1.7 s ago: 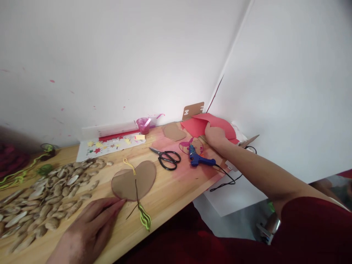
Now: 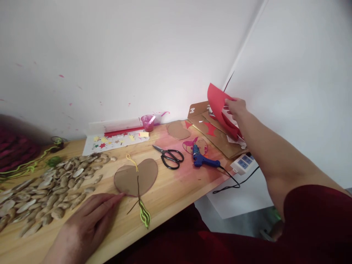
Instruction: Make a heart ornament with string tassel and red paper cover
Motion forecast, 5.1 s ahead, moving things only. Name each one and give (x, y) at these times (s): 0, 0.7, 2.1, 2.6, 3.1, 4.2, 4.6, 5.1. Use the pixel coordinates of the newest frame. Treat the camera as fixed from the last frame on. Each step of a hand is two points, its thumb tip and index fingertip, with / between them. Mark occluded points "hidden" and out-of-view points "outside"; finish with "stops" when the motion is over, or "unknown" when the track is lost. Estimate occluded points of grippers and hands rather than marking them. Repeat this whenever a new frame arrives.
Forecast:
red paper with curved cutout: (221, 107) (207, 96) hidden (25, 202) (57, 248) (94, 195) (99, 186) (100, 186)
rectangular red paper sheet: (231, 128) (221, 130) stops
left hand: (114, 212)/(123, 197) (104, 208)/(108, 205) unknown
right hand: (224, 100)/(224, 100) (218, 79)/(218, 78) (161, 143)/(155, 143) (145, 151)/(141, 150) (165, 140)/(149, 160) (145, 179)/(145, 178) unknown

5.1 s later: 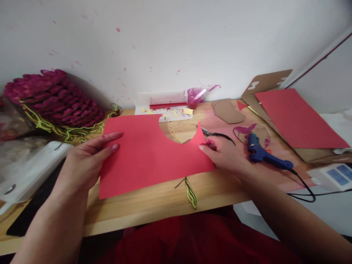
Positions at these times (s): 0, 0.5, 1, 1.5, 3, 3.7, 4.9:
left hand: (123, 146)/(118, 134) (124, 145)/(119, 133) (125, 145)/(120, 134) (125, 146)/(119, 133) (122, 141)/(120, 131) (126, 144)/(120, 129) (168, 146)/(172, 140)
right hand: (201, 145)/(205, 151) (201, 144)/(203, 147) (203, 145)/(202, 144) (202, 146)/(202, 144) (202, 147)/(201, 145) (200, 147)/(200, 144) (200, 148)/(203, 151)

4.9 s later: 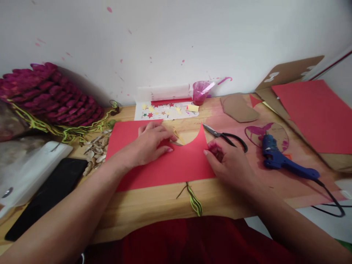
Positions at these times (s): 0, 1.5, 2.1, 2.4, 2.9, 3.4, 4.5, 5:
left hand: (171, 148)/(175, 141) (170, 142)/(172, 145) stops

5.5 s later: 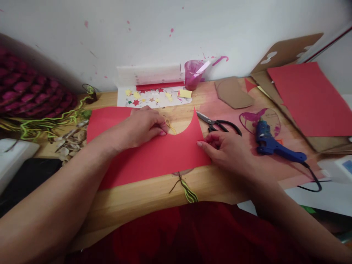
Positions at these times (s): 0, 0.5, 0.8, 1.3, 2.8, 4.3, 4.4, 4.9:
red paper with curved cutout: (152, 154) (151, 153) (151, 153) (140, 143) (140, 150) (153, 163) (147, 164) (277, 69)
cardboard heart with yarn tassel: (177, 156) (177, 156) (177, 156) (177, 156) (184, 179) hidden hidden (151, 98)
left hand: (163, 130)/(164, 133) (161, 130)/(163, 134) (161, 129)/(163, 134) (171, 142)/(177, 145) (185, 196)/(202, 158) (171, 189)/(194, 171) (160, 192)/(182, 169) (98, 89)/(96, 66)
right hand: (200, 143)/(205, 150) (198, 143)/(204, 150) (198, 144)/(205, 150) (197, 144)/(204, 146) (202, 152)/(205, 144) (205, 204)/(198, 196) (208, 211)/(187, 199) (206, 139)/(177, 133)

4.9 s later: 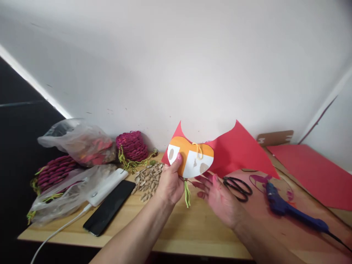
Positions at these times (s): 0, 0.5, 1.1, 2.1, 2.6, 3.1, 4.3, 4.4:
red paper with curved cutout: (225, 153) (211, 161) (210, 165) (213, 166) (212, 157) (215, 162) (207, 166) (208, 166)
cardboard heart with yarn tassel: (191, 157) (189, 160) (192, 163) (193, 166) (193, 167) (192, 176) stops
left hand: (182, 154)/(179, 148) (183, 157)/(181, 155) (180, 157)/(186, 154) (188, 166)/(190, 155) (189, 166)/(190, 157) (191, 172)/(190, 163) (181, 166)/(184, 163) (180, 166)/(184, 163)
right hand: (211, 174)/(200, 173) (198, 166)/(196, 160) (203, 166)/(205, 166) (204, 166)/(206, 167) (214, 164)/(204, 158) (218, 173)/(213, 173) (201, 178)/(206, 185) (200, 178)/(206, 186)

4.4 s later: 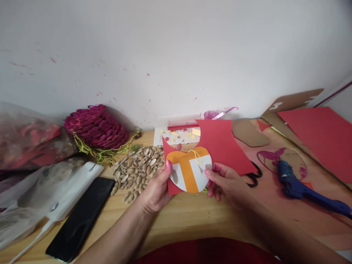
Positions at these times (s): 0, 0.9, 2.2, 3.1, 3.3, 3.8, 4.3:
red paper with curved cutout: (212, 152) (213, 150) (223, 166) (221, 161) (222, 162) (227, 161) (225, 153)
cardboard heart with yarn tassel: (189, 170) (188, 171) (189, 171) (190, 179) (191, 181) (191, 182) (189, 179)
left hand: (173, 159)/(178, 148) (185, 171)/(178, 149) (184, 173)/(174, 146) (188, 181)/(192, 167) (191, 183)/(193, 167) (191, 186)/(193, 165) (189, 185)/(189, 158)
right hand: (203, 170)/(209, 174) (201, 170)/(207, 175) (218, 177)/(209, 161) (210, 180)/(210, 163) (216, 176)/(212, 171) (233, 167)/(221, 156) (235, 166)/(223, 157)

